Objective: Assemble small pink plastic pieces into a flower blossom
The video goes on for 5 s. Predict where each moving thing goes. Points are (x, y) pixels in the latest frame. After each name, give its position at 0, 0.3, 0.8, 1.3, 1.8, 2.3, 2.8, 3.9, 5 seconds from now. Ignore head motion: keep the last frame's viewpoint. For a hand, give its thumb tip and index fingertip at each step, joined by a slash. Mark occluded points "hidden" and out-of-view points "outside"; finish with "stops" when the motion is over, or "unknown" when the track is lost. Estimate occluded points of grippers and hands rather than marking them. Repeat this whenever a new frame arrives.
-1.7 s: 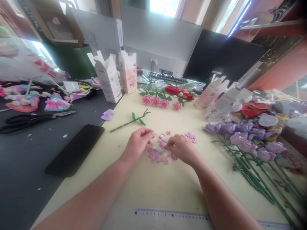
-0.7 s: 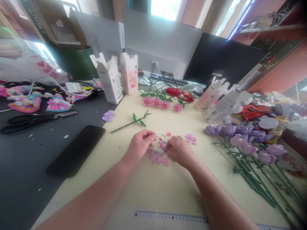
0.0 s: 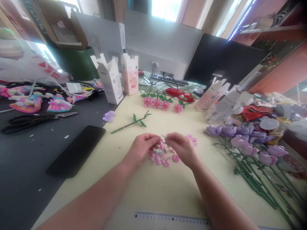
left hand: (160, 138)/(160, 139) (161, 139)/(161, 140) (162, 139)/(162, 140) (164, 141)/(163, 141) (163, 141)/(164, 143) (164, 141)/(164, 143) (164, 141)/(164, 143) (165, 142)/(163, 143) (155, 135)/(155, 136)

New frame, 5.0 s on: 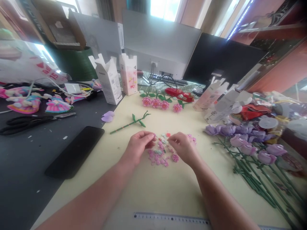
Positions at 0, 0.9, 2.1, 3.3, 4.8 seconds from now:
small pink blossom core: (155, 136) (155, 137) (160, 140) stops
left hand: (154, 135)/(154, 137) (154, 135)/(155, 136) (159, 139)/(158, 140) (161, 142)/(161, 143) (162, 142)/(159, 144)
right hand: (171, 141)/(168, 144) (167, 144)/(166, 147) (163, 142)/(166, 142) (161, 142)/(165, 144) (161, 143)/(161, 145)

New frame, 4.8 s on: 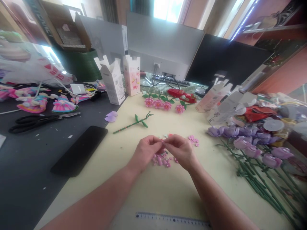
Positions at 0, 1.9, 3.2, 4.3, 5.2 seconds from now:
small pink blossom core: (162, 142) (155, 135) (155, 135) (156, 136) (157, 139)
left hand: (164, 142)/(162, 145) (155, 136)/(155, 131) (155, 137)/(156, 133) (156, 139)/(157, 134) (157, 140)/(158, 136)
right hand: (163, 143)/(164, 145) (199, 162)/(195, 168) (172, 141)/(166, 138) (171, 141)/(169, 144) (173, 145)/(172, 147)

